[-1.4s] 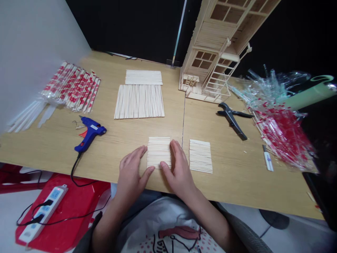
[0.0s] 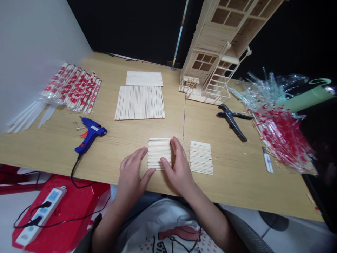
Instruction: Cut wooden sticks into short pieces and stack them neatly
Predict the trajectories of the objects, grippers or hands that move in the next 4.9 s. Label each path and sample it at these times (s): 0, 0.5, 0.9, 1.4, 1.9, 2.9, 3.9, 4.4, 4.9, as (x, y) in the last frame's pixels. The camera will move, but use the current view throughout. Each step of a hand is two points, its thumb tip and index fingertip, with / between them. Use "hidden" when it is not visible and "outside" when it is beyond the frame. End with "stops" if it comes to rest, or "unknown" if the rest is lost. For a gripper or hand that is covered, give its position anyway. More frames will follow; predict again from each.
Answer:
left hand: (154, 167)/(147, 150) (154, 167)/(147, 150) (153, 166)/(146, 149) (155, 161)/(148, 142) (155, 159)/(148, 140) (155, 158)/(148, 139) (156, 156)/(149, 138) (154, 160)/(148, 142) (152, 158)/(144, 140)

